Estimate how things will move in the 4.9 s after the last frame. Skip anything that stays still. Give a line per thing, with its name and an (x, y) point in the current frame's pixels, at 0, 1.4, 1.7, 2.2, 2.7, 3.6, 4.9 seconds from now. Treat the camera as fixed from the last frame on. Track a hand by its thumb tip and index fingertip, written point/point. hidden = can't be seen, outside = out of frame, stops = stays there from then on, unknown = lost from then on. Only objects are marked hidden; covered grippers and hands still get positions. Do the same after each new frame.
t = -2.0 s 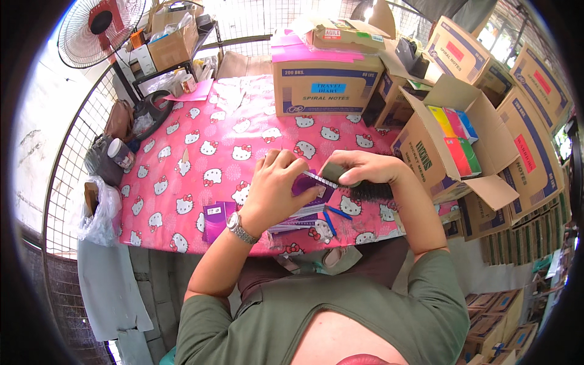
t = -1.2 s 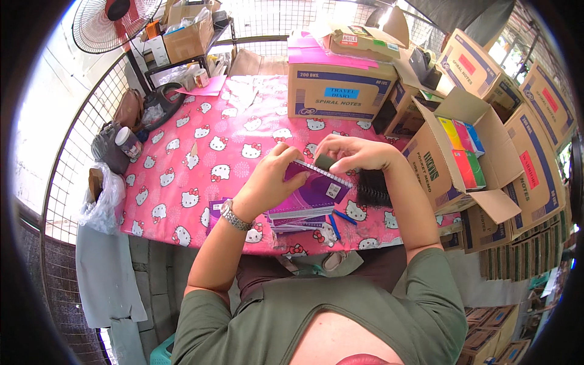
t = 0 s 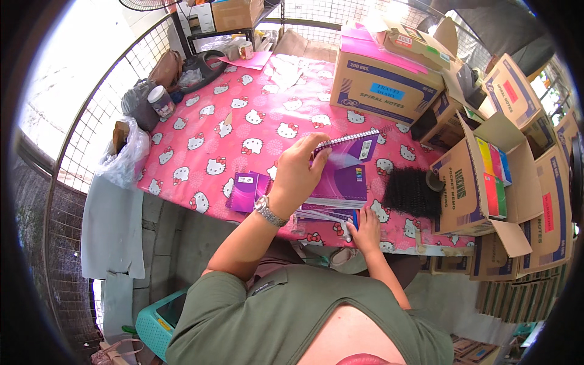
dark green rubber pad: (435, 181) (435, 181) (435, 181) (435, 181) (435, 181) (435, 181) (400, 172)
purple notebook: (347, 152) (257, 191) stops
purple notebook: (342, 182) (342, 182) (342, 182) (337, 179) (346, 171) (346, 172) (350, 183)
black spiral coil: hidden hidden hidden hidden (391, 180) (392, 191) (370, 185)
left hand: (330, 148)/(325, 141) (242, 158)/(240, 157) (266, 164)/(266, 156) (338, 205)/(348, 197) (359, 176)/(365, 167) (364, 186)/(370, 175) (347, 183)/(344, 165)
right hand: (354, 221)/(364, 207) (353, 209)/(361, 199) (379, 186)/(383, 183) (368, 193)/(377, 186) (386, 182)/(383, 166) (380, 193)/(385, 169) (382, 188)/(361, 170)

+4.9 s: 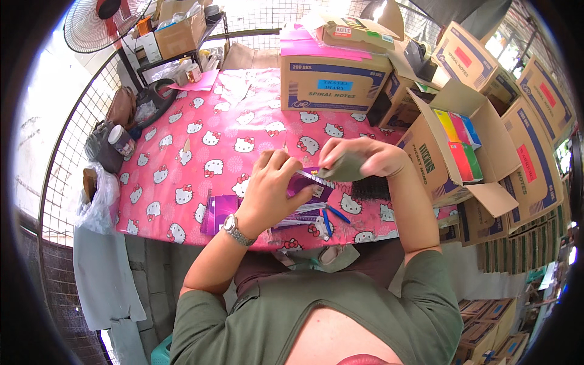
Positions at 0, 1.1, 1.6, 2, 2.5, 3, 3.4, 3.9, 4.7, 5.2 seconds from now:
blue-handled cutting pliers: (330, 214) (330, 214) (330, 214) (333, 210) (307, 181) (282, 188) (277, 193) (334, 192) (329, 212) (329, 212)
dark green rubber pad: (344, 168) (301, 156) (400, 160) stops
purple notebook: (306, 187) (302, 181) (297, 163) (297, 161) (301, 163) (295, 150) (283, 146) (215, 213) (222, 211) (222, 211)
purple notebook: hidden hidden (285, 194) (285, 194) (285, 194) (285, 194) (285, 194) (285, 194) (300, 182) (304, 175)
black spiral coil: (328, 183) (305, 171) (296, 150) (295, 147) (304, 146) (295, 144) (283, 142) (201, 211) (208, 210) (208, 210)
black spiral coil: hidden hidden hidden hidden hidden hidden hidden hidden (361, 162) (343, 175)
left hand: (306, 187)/(298, 170) (290, 176)/(280, 160) (277, 162)/(273, 166) (278, 161)/(274, 156) (278, 163)/(275, 158) (272, 169)/(272, 157) (259, 174)/(258, 159) (205, 219)/(203, 219) (296, 212)/(308, 203) (310, 182)/(310, 169)
right hand: (340, 184)/(317, 170) (317, 168)/(291, 155) (386, 167)/(399, 155) (330, 217)/(340, 201) (318, 195)/(328, 161) (297, 208)/(299, 178) (293, 209)/(287, 179) (331, 200)/(335, 187) (359, 161)/(355, 152) (334, 178)/(333, 169)

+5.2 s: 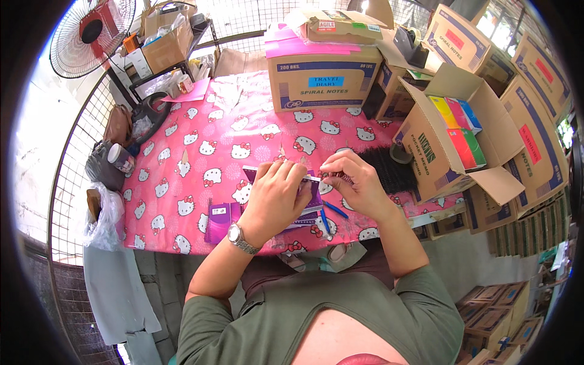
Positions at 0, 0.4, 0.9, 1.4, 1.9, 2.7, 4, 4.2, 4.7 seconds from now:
dark green rubber pad: (401, 153) (401, 153) (401, 153) (339, 129) (327, 162) (301, 152) (402, 155) stops
purple notebook: (285, 185) (285, 190) (302, 186) (284, 185) (298, 193) (301, 189) (272, 184) (276, 183) (313, 174)
black spiral coil: (336, 176) (332, 187) (342, 196) (334, 200) (323, 189) (308, 177) (274, 164) (274, 164) (293, 153)
left hand: (303, 186)/(302, 172) (310, 190)/(313, 173) (308, 196)/(307, 186) (300, 195)/(300, 183) (299, 190)/(289, 174) (276, 179)/(272, 165) (273, 171)/(268, 171) (274, 171)/(269, 170) (266, 166)/(260, 169)
right hand: (328, 180)/(325, 170) (327, 189)/(323, 172) (369, 131)/(374, 125) (350, 138)/(343, 126) (334, 176)/(302, 165) (304, 165)/(280, 154) (286, 169)/(287, 159) (285, 166)/(283, 158) (329, 202)/(336, 191)

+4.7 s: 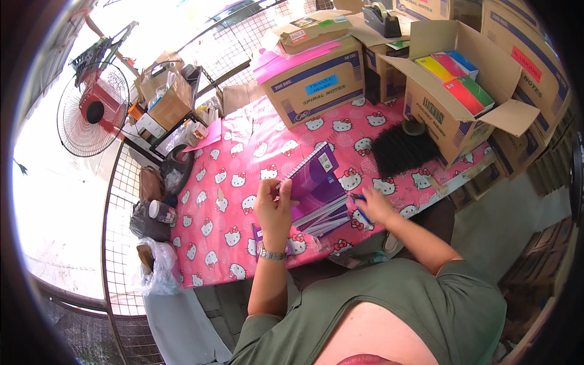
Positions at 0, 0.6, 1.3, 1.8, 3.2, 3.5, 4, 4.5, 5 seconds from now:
blue-handled cutting pliers: (360, 205) (308, 207) (362, 213) (369, 211) stops
dark green rubber pad: (412, 127) (412, 127) (412, 127) (412, 127) (412, 127) (412, 127) (408, 122) (348, 158) (340, 171)
purple notebook: (310, 172) (309, 177) (257, 238) (287, 248) stops
purple notebook: (319, 196) (319, 196) (319, 196) (319, 196) (311, 193) (309, 188) (308, 196) stops
black spiral coil: (304, 162) (301, 170) (254, 230) hidden hidden hidden hidden hidden hidden
black spiral coil: hidden hidden hidden hidden (344, 175) (340, 177) (351, 200) (343, 194) (336, 187)
left hand: (284, 181)/(281, 185) (281, 196)/(279, 190) (243, 236)/(241, 236) (275, 203)/(270, 194) (315, 183)/(311, 175) (322, 188)/(321, 176) (317, 189)/(315, 182) (315, 195)/(305, 183) (314, 194)/(304, 182)
right hand: (360, 195)/(363, 183) (320, 225)/(310, 190) (362, 215)/(361, 202) (372, 164)/(375, 160) (343, 176)/(337, 172) (339, 178)/(335, 165) (396, 128)/(407, 123) (348, 176)/(318, 170) (343, 170)/(317, 168)

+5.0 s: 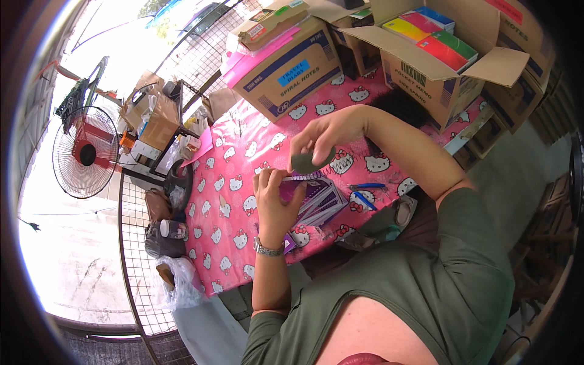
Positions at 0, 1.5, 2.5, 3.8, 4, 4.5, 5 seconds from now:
blue-handled cutting pliers: (362, 192) (362, 192) (301, 192) (365, 180) stops
dark green rubber pad: (309, 162) (299, 148) (398, 97) stops
purple notebook: (294, 188) (298, 184) (288, 160) (281, 239) stops
purple notebook: (295, 198) (295, 198) (295, 198) (295, 198) (296, 188) (293, 184) (288, 191)
black spiral coil: (315, 176) (290, 173) (278, 152) hidden hidden hidden hidden
black spiral coil: hidden hidden hidden hidden (361, 128) (317, 158) (324, 171)
left hand: (299, 185)/(287, 174) (280, 183)/(266, 178) (272, 180)/(269, 183) (265, 213)/(257, 209) (312, 205)/(310, 193) (290, 183)/(289, 173) (301, 188)/(296, 177)
right hand: (318, 158)/(294, 160) (299, 149)/(295, 144) (315, 204)/(306, 169) (367, 129)/(367, 126) (363, 126)/(361, 123) (315, 162)/(306, 157) (325, 179)/(316, 168)

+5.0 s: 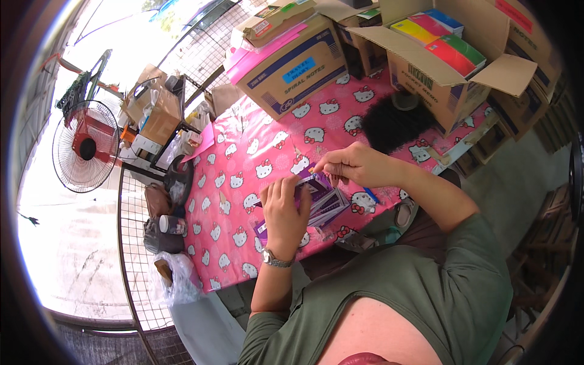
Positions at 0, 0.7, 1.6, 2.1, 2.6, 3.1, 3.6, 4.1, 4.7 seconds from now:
blue-handled cutting pliers: (371, 194) (371, 194) (371, 194) (371, 194) (371, 194) (371, 194) (366, 181) (282, 211) (328, 169)
dark green rubber pad: (405, 100) hidden (321, 165) (296, 160) (290, 165) (393, 101) (397, 104) stops
purple notebook: (290, 193) (293, 192) (299, 191) (301, 188) (302, 185) (299, 173) (295, 169) (296, 169) (243, 189)
black spiral coil: (327, 173) (336, 190) (330, 177) (307, 175) (299, 175) (291, 164) (286, 157) (287, 163) (243, 186)
left hand: (303, 190)/(298, 179) (304, 191)/(301, 182) (308, 188)/(293, 179) (287, 190)/(276, 183) (289, 184)/(278, 178) (276, 183)/(271, 185) (268, 181)/(267, 184) (272, 188)/(269, 186) (229, 204)/(227, 201)
right hand: (328, 182)/(319, 170) (377, 91)/(388, 87) (313, 174)/(299, 174) (293, 159)/(278, 163) (281, 167)/(275, 171) (385, 106)/(391, 88) (364, 191)/(365, 170) (301, 220)/(287, 189) (330, 191)/(321, 165)

